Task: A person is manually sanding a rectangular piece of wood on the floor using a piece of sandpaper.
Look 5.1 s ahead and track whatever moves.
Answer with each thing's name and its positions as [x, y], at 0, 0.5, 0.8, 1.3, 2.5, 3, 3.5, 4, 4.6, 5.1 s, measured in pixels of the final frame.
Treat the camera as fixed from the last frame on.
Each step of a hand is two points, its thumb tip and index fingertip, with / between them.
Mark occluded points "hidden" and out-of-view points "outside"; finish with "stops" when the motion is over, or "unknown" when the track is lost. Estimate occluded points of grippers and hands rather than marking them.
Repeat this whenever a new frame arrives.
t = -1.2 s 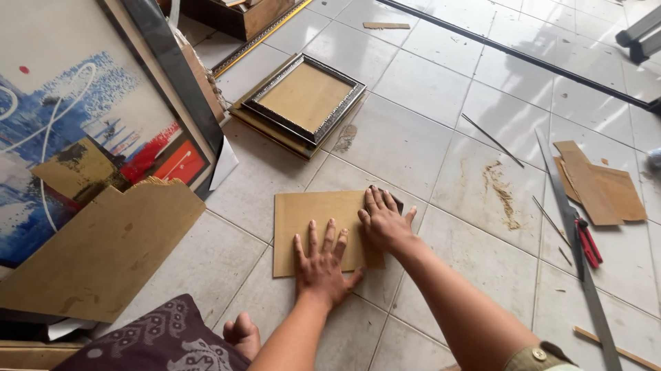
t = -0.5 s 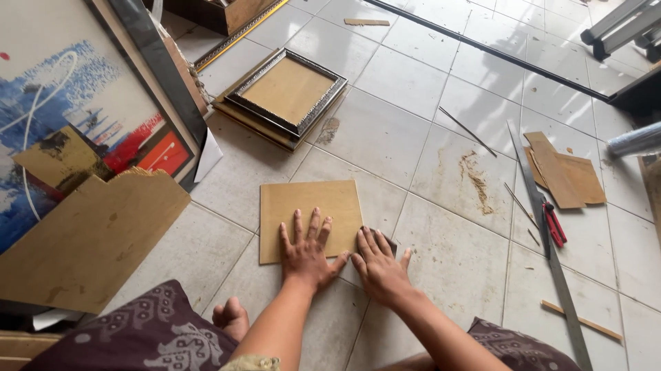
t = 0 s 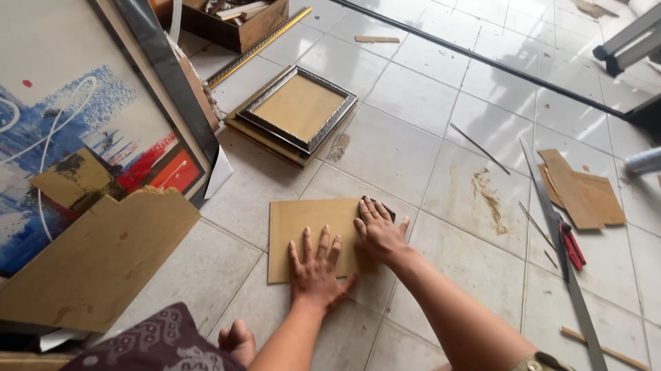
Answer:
rectangular tan wooden board: [318, 239] [318, 265] [331, 254] [320, 228] [336, 241] [337, 244] [325, 232] [323, 230] stops
dark piece of sandpaper: [381, 211] [408, 281] [419, 263] [374, 247] [372, 211] [382, 251] [366, 220] [366, 218] [381, 241] [349, 188]
left hand: [358, 273]/[339, 238] [365, 278]/[332, 259] [371, 304]/[374, 280] [355, 272]/[348, 237] [366, 290]/[356, 250] [367, 289]/[360, 248] [362, 269]/[351, 233] stops
right hand: [356, 219]/[361, 201] [405, 289]/[404, 267] [420, 273]/[419, 255] [361, 268]/[362, 244] [360, 227]/[366, 208] [370, 272]/[372, 250] [355, 233]/[358, 217] [355, 235]/[357, 217] [385, 248]/[378, 257] [343, 206]/[346, 189]

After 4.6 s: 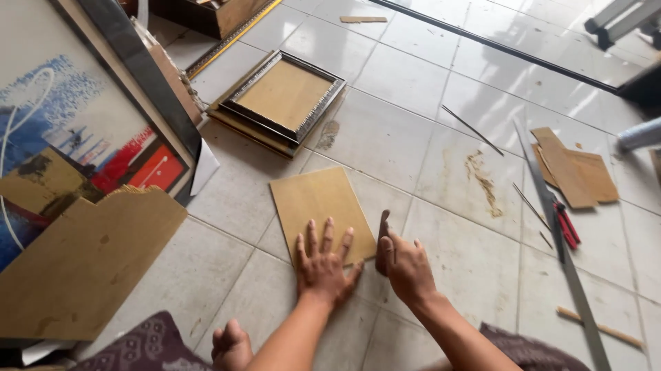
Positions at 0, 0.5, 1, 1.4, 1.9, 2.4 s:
rectangular tan wooden board: [322, 218] [324, 218] [319, 215] [323, 215] [324, 218] [343, 235]
dark piece of sandpaper: [383, 232] [347, 179] [363, 217] [342, 164] [411, 257] [434, 250]
left hand: [363, 261]/[352, 227] [363, 259]/[352, 225] [357, 258]/[351, 231] [360, 256]/[353, 226] [364, 254]/[351, 225] [348, 291]/[366, 247]
right hand: [387, 238]/[380, 247] [341, 198]/[344, 179] [360, 238]/[361, 218] [338, 183]/[338, 165] [414, 278]/[405, 261] [437, 250]/[424, 269]

